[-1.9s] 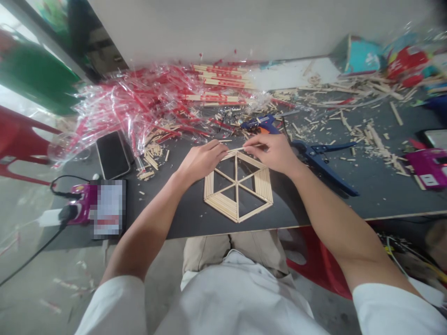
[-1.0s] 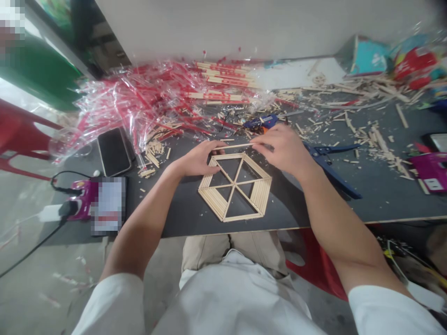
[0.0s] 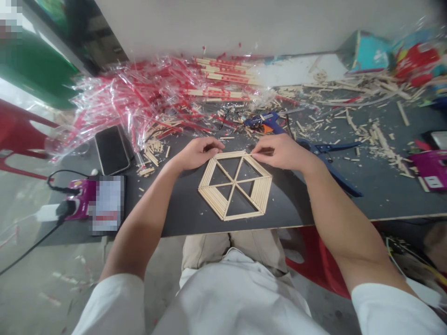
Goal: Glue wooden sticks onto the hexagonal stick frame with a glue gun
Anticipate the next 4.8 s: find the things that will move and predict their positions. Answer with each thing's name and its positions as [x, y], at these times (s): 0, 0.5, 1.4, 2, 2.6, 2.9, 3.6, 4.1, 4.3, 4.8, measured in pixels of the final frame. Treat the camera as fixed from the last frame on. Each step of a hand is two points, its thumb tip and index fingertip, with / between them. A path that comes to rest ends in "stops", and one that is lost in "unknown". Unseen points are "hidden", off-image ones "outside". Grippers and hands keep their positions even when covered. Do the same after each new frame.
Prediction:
left hand: [218, 150]/[223, 150] [224, 154]/[225, 154] [227, 158]/[228, 159] [227, 159]/[227, 160] [223, 155]/[223, 153] [224, 155]/[224, 154] [235, 156]/[234, 152] [228, 155]/[230, 157] stops
right hand: [253, 156]/[255, 161] [253, 156]/[254, 161] [245, 157]/[247, 157] [243, 156]/[246, 156] [243, 157]/[245, 157] [242, 157]/[244, 158] [243, 152]/[241, 154] [243, 151]/[236, 154] stops

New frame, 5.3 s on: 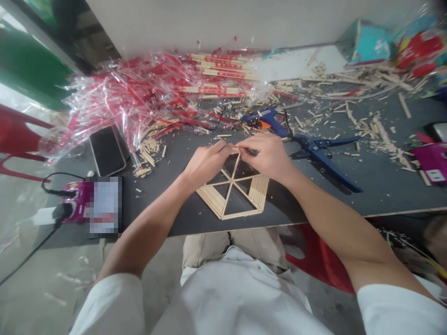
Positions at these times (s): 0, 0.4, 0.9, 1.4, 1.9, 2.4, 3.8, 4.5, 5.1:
long wooden stick: [236, 150] [237, 150] [256, 139] [258, 137] [246, 105] [239, 106] [247, 108] stops
dark blue cutting pliers: [321, 154] [321, 154] [321, 154] [320, 152] [288, 141] [248, 135] [243, 139] stops
left hand: [226, 153]/[230, 153] [225, 152]/[230, 152] [224, 149]/[228, 150] [227, 149]/[230, 149] [226, 140]/[228, 143] [224, 140]/[228, 139] [225, 144]/[231, 141] [224, 144]/[229, 143] [225, 144]/[230, 146]
right hand: [241, 150]/[232, 153] [240, 149]/[232, 152] [312, 135]/[310, 122] [321, 163]/[327, 142] [290, 154]/[283, 145] [248, 146]/[243, 141] [245, 148]/[237, 146] stops

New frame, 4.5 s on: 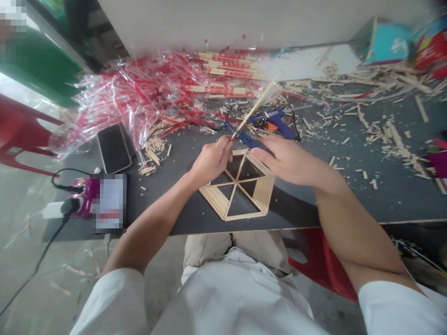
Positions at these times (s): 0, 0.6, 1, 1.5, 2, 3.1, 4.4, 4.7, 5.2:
long wooden stick: [252, 110] [251, 111] [254, 113] [240, 107] stops
short wooden stick piece: hidden hidden hidden [230, 135] [228, 138] [213, 129] [218, 133] stops
dark blue cutting pliers: [249, 140] [249, 141] [249, 140] [251, 134] [325, 87] [324, 126] stops
blue glue gun: [274, 118] [274, 118] [274, 118] [274, 118] [274, 118] [283, 113] [268, 125] stops
left hand: [229, 144]/[235, 143] [230, 145]/[235, 147] [231, 147]/[235, 148] [227, 142]/[230, 144] [225, 143]/[226, 141] [215, 124]/[211, 129] [221, 128]/[216, 134] stops
right hand: [250, 150]/[242, 146] [249, 150]/[241, 145] [247, 149]/[264, 163] [251, 144]/[263, 158] [314, 103]/[308, 117] [282, 130]/[285, 118] [262, 141]/[265, 137] stops

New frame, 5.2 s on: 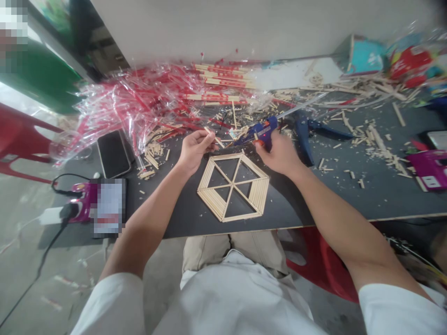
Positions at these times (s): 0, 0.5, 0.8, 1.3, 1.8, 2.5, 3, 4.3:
short wooden stick piece: [214, 138] [215, 137] [224, 140] [226, 142] [226, 144] [226, 140] [230, 150] [221, 141]
blue glue gun: [261, 129] [268, 125] [277, 122] [272, 123] [271, 124] [275, 123] stops
left hand: [218, 133]/[212, 139] [219, 134]/[213, 136] [222, 145]/[224, 144] [223, 146]/[227, 145] [223, 148]/[228, 146] [227, 145]/[226, 145] [238, 154]/[230, 146] [214, 140]/[214, 142]
right hand: [256, 145]/[260, 141] [252, 145]/[262, 141] [256, 139]/[265, 132] [260, 139]/[264, 135] [263, 139]/[264, 136] [274, 133]/[281, 122] [234, 158]/[227, 157] [222, 157]/[221, 163]

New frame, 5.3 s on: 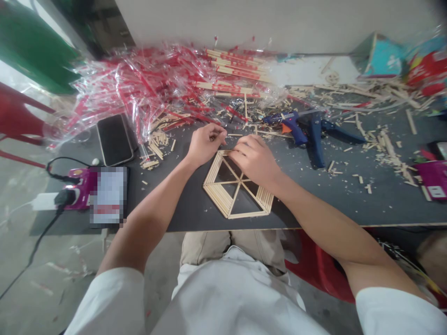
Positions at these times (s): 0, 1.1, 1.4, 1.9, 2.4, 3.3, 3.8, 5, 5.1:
short wooden stick piece: [230, 135] [241, 135] [244, 149] [244, 150] [244, 151] [244, 150] [236, 152] [228, 153] [228, 153]
left hand: [223, 135]/[225, 136] [231, 141]/[232, 143] [242, 158]/[242, 157] [242, 155]/[239, 157] [242, 155]/[238, 156] [241, 153]/[238, 155] [226, 135]/[227, 137] [222, 144]/[222, 146] [223, 144]/[222, 145]
right hand: [230, 153]/[227, 160] [251, 137]/[247, 141] [254, 141]/[251, 144] [252, 143]/[249, 147] [247, 150]/[246, 149] [257, 134]/[258, 146] [256, 138]/[257, 146] [237, 152]/[233, 158] [238, 152]/[233, 158]

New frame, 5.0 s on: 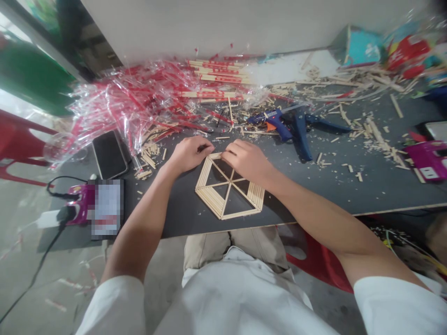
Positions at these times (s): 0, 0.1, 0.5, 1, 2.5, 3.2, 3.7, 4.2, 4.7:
short wooden stick piece: [218, 156] [218, 156] [218, 156] [218, 155] hidden [220, 154] [227, 153] stops
left hand: [211, 149]/[212, 150] [211, 148]/[212, 150] [211, 149]/[211, 150] [212, 150]/[212, 151] [221, 154]/[220, 152] [212, 145]/[216, 144] [224, 157]/[223, 149] [227, 156]/[224, 155] [227, 156]/[222, 155]
right hand: [225, 155]/[223, 161] [226, 155]/[223, 161] [229, 155]/[224, 160] [230, 155]/[227, 158] [228, 153]/[228, 157] [227, 153]/[228, 157] [238, 141]/[234, 146] [244, 136]/[243, 143] [240, 141]/[240, 146]

